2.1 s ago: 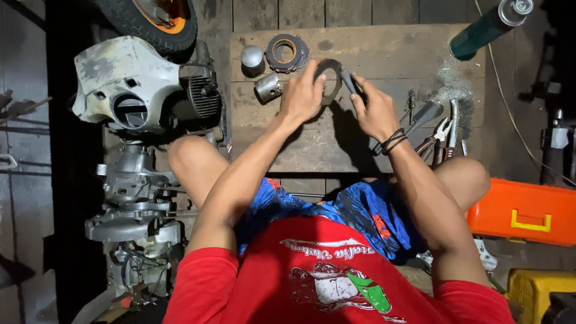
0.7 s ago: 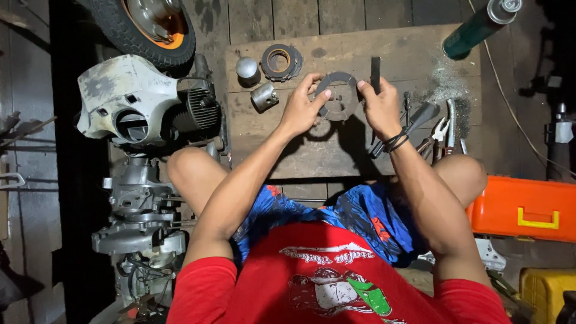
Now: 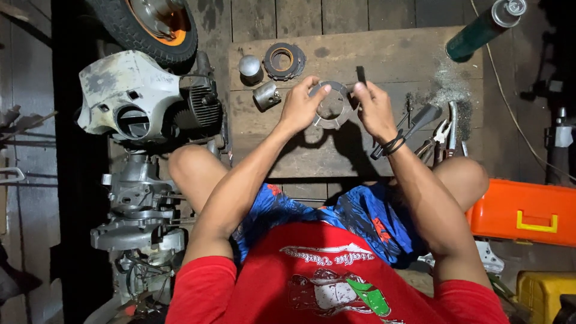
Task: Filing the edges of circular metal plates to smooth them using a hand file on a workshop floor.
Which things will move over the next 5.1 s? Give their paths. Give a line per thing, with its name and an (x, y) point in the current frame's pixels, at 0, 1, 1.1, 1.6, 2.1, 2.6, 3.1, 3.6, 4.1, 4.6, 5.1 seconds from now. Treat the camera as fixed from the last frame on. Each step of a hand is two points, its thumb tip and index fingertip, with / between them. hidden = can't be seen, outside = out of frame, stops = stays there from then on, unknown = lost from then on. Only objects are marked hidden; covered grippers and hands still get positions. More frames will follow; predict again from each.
thin metal ring plate: (330, 104) (324, 99) (324, 101) (325, 101) (322, 104) (318, 109) stops
flat hand file: (364, 90) (362, 123) (362, 125) (361, 126) (364, 126) (368, 130) (367, 132) stops
left hand: (332, 90)/(328, 87) (325, 83)/(322, 82) (324, 86)/(323, 85) (326, 86)/(325, 86) (321, 88)/(320, 89) stops
right hand: (356, 85)/(352, 100) (344, 100)/(344, 96) (344, 101)/(343, 97) (343, 96)/(341, 98) (341, 98)/(343, 106) (343, 108)/(347, 119) (342, 110)/(343, 120) (343, 102)/(346, 117) (341, 103)/(346, 117) (341, 100)/(347, 116) (340, 105)/(350, 122)

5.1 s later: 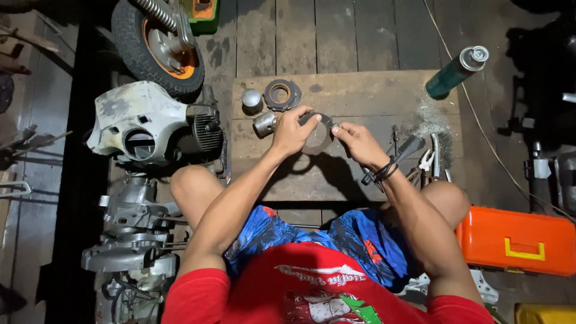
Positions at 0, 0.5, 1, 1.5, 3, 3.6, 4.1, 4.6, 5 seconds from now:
thin metal ring plate: (315, 132) (316, 132) (317, 132) (316, 132) (310, 120) (308, 120) (315, 130) (312, 132) (301, 118)
flat hand file: (357, 157) (359, 159) (359, 158) (360, 158) (359, 127) (347, 129) (340, 126) (342, 129) (354, 133)
left hand: (319, 119)/(317, 117) (322, 118)/(319, 116) (321, 118)/(319, 116) (320, 117)/(318, 116) (307, 103)/(306, 103) (308, 102)/(306, 104) (319, 114)/(314, 115) (320, 118)/(314, 115) (304, 108)/(302, 105)
right hand: (336, 130)/(345, 145) (336, 129)/(344, 145) (338, 129)/(345, 145) (337, 128)/(345, 144) (357, 119)/(355, 112) (343, 130)/(335, 125) (342, 131)/(338, 122) (340, 134)/(337, 124) (349, 142)/(351, 126)

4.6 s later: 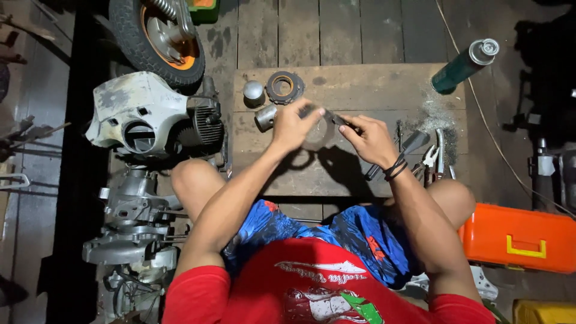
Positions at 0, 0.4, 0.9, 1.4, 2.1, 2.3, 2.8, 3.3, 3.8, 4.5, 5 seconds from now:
thin metal ring plate: (315, 127) (304, 112) (293, 100) (301, 105) (303, 92) (296, 95) (293, 92) (326, 119) (327, 126) (325, 140) (326, 139)
flat hand file: (346, 124) (357, 127) (409, 90) (372, 112) (378, 108) (378, 109) (379, 110) (367, 124) (364, 120) (340, 140) (342, 139)
left hand: (324, 112)/(317, 109) (307, 102)/(305, 98) (285, 85)/(287, 81) (280, 87)/(287, 85) (280, 83)/(286, 80) (272, 82)/(280, 79) (270, 79)/(277, 77) (298, 89)/(299, 93) (319, 120)/(315, 120) (314, 145)/(310, 132) (323, 153)/(316, 127)
right hand: (343, 129)/(341, 119) (353, 137)/(355, 121) (401, 101)/(406, 83) (368, 122)/(370, 107) (375, 114)/(377, 99) (375, 117)/(378, 102) (376, 117)/(378, 102) (366, 123)/(369, 106) (358, 130)/(359, 116) (341, 147)/(341, 139) (343, 146)/(342, 136)

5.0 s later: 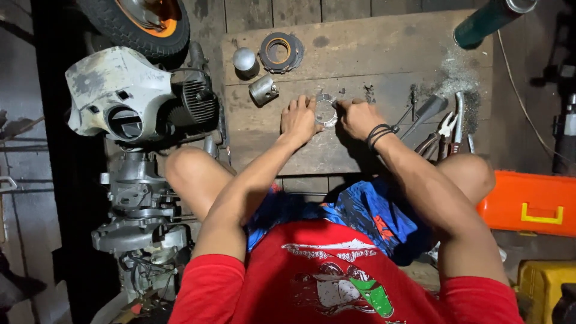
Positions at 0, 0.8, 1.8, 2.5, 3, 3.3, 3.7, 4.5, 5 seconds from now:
right hand: (343, 118)/(342, 106) (344, 120)/(343, 112) (342, 112)/(337, 106) (347, 119)/(335, 107) (347, 121)/(336, 108) (347, 122)/(346, 117) (346, 121)/(348, 116) (345, 120)/(336, 109) (343, 117)/(332, 104)

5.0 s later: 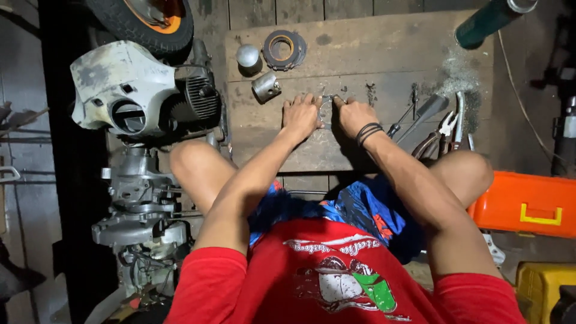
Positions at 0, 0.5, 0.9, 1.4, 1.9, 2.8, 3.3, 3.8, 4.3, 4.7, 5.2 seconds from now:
right hand: (347, 113)/(336, 101) (346, 112)/(344, 113) (349, 111)/(337, 100) (348, 118)/(337, 104) (346, 116)/(343, 110) (348, 119)/(338, 107) (341, 112)/(345, 109) (345, 114)/(341, 105) (348, 114)/(337, 105) (344, 114)/(339, 107) (347, 112)/(349, 112)

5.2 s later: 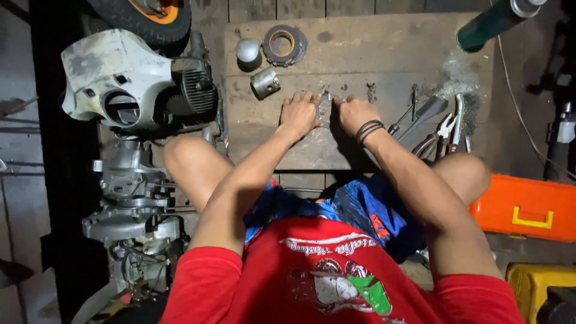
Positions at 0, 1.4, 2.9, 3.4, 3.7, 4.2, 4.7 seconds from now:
flat hand file: (342, 107) (341, 106) (357, 107) (393, 97) (363, 134) (375, 139) (375, 139)
left hand: (319, 123)/(318, 97) (319, 122)/(319, 97) (329, 113)/(323, 96) (323, 94)/(326, 84) stops
right hand: (347, 111)/(349, 111) (342, 112)/(347, 111) (349, 114)/(355, 110) (387, 99)/(399, 92) (360, 133)/(366, 127) (392, 131)/(406, 133) (408, 128)/(426, 125)

